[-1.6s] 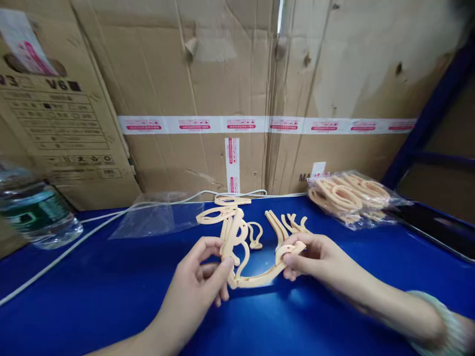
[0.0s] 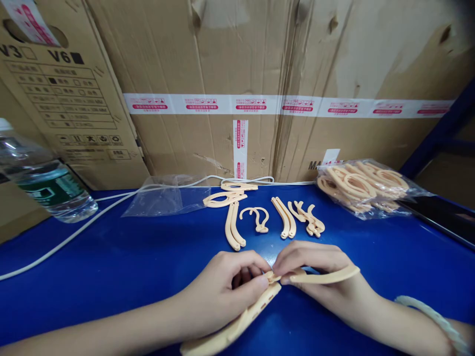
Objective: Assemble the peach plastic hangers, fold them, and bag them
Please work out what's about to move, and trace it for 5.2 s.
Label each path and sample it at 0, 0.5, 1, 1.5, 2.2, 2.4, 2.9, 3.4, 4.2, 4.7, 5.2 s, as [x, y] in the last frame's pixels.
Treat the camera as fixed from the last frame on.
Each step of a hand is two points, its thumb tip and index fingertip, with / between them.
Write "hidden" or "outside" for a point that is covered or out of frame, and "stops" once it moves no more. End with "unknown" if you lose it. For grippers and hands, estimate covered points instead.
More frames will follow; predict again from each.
peach folding hanger body: [232, 330] [236, 331] [241, 332] [227, 304] [232, 273] [232, 268] [231, 267] [239, 264] [251, 263] [241, 258] [242, 257]
small peach hanger clip: [323, 277] [318, 262] [334, 308] [319, 211] [331, 226] [327, 224] [320, 223] [322, 219] [325, 211] stops
curved peach hanger arm: [263, 281] [266, 279] [268, 284] [263, 281] [257, 278] [258, 274] [257, 272] [264, 269] [301, 244] [332, 228] [293, 216]
small peach hanger clip: hidden hidden hidden hidden [244, 244] [244, 240] [243, 239] [248, 236] [252, 235] [245, 226] [247, 228]
peach hanger hook: hidden hidden hidden hidden [248, 286] [250, 283] [249, 281] [257, 273] [270, 257] [259, 255] [261, 255]
left hand: [272, 278]/[276, 287] [268, 273]/[259, 303] [271, 277]/[264, 309] [262, 247]/[265, 275] [243, 225]/[251, 227] [241, 224]/[249, 225] [237, 224]/[248, 224] [252, 246]/[251, 222] [261, 248]/[263, 253] [250, 232]/[252, 242] [253, 234]/[254, 241]
right hand: [283, 277]/[276, 282] [292, 269]/[282, 276] [317, 296]/[274, 289] [319, 217]/[309, 223] [328, 214]/[313, 207] [324, 211]/[315, 203] [318, 231]/[304, 228] [309, 223]/[294, 216] [289, 276]/[286, 288] [301, 265]/[290, 270] [302, 227]/[292, 233]

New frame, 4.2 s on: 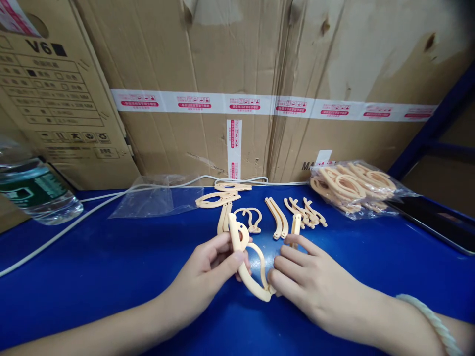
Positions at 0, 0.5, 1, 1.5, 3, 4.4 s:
peach folding hanger body: [242, 265] [232, 260] [233, 259] [234, 261] [241, 253] [241, 250]
curved peach hanger arm: [292, 245] [320, 229] [285, 217] stops
small peach hanger clip: [243, 236] [237, 228] [239, 229] [237, 229] [258, 233] [299, 269]
peach hanger hook: [260, 259] [250, 257] [252, 257] [251, 256] [261, 257] [241, 288]
left hand: [251, 250]/[254, 255] [241, 233]/[244, 243] [244, 236]/[246, 242] [243, 240]/[247, 237] [249, 256]/[247, 242] [235, 253]/[252, 242]
right hand: [280, 277]/[276, 289] [291, 266]/[281, 272] [294, 228]/[284, 234] [304, 228]/[290, 237] [281, 278]/[256, 267] [278, 251]/[282, 263]

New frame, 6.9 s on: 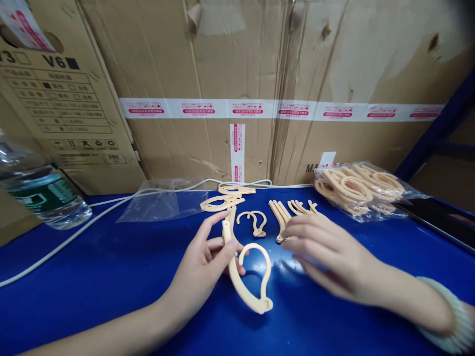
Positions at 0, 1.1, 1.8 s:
peach folding hanger body: [234, 272] [230, 263] [217, 257]
peach hanger hook: [265, 264] [293, 270] [295, 283]
left hand: [243, 238]/[230, 213] [271, 305]/[268, 309] [259, 314]/[260, 321]
right hand: [302, 256]/[283, 250] [283, 305]/[286, 311] [288, 308]/[287, 302]

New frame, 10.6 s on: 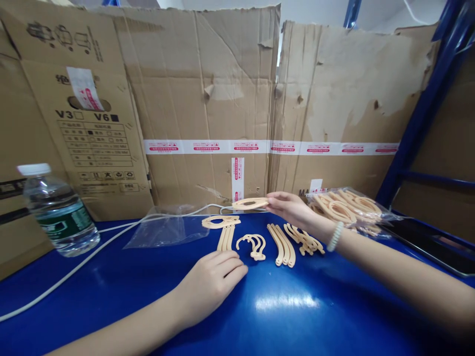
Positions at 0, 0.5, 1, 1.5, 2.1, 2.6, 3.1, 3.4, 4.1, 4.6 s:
peach folding hanger: [250, 204] [274, 282] [271, 279] [258, 268] [256, 270] [252, 286] [259, 293] [254, 289] [254, 349] outside
small peach hanger clip: hidden [288, 265] [291, 266] [297, 257] [282, 251] [308, 230] [311, 252] [311, 253] [325, 317] [333, 330]
left hand: [240, 274]/[248, 275] [265, 281]/[264, 272] [258, 275]/[251, 271] [251, 265]/[242, 267] [249, 267]/[245, 268] [240, 264]/[241, 279] [260, 282]/[269, 312] [261, 283]/[258, 305] [271, 301]/[274, 314] [270, 308]/[261, 329]
right hand: [266, 200]/[267, 198] [297, 260]/[284, 245] [291, 276]/[284, 268] [293, 264]/[295, 269] [299, 247]/[300, 255] [298, 251]/[301, 254] [289, 275]/[291, 273] [286, 280]/[293, 282] [288, 300]/[293, 312] [295, 313]/[284, 324]

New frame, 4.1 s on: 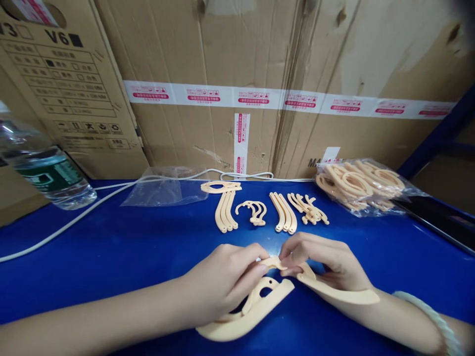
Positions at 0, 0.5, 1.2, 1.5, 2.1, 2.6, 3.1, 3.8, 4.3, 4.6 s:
peach folding hanger: [246, 312] [242, 321] [230, 274] [229, 256] [227, 260] [229, 265] [231, 270] [242, 258] [258, 264] [258, 264]
small peach hanger clip: [335, 292] [345, 308] [347, 191] [320, 192] [319, 209] [316, 204] [319, 203] [332, 206] stops
left hand: [268, 264]/[269, 275] [266, 270]/[255, 286] [259, 234]/[262, 247] [241, 220]/[257, 225] [229, 203]/[254, 218] [232, 204]/[253, 214] [251, 227]/[252, 213] [247, 218]/[244, 201] [263, 255]/[269, 247] [261, 256]/[267, 245]
right hand: [287, 265]/[291, 277] [294, 278]/[280, 286] [325, 201]/[320, 208] [321, 202]/[314, 191] [320, 205]/[314, 204] [312, 225]/[298, 213] [314, 214]/[304, 209] [284, 302]/[255, 289] [285, 293]/[274, 295] [282, 288]/[273, 286]

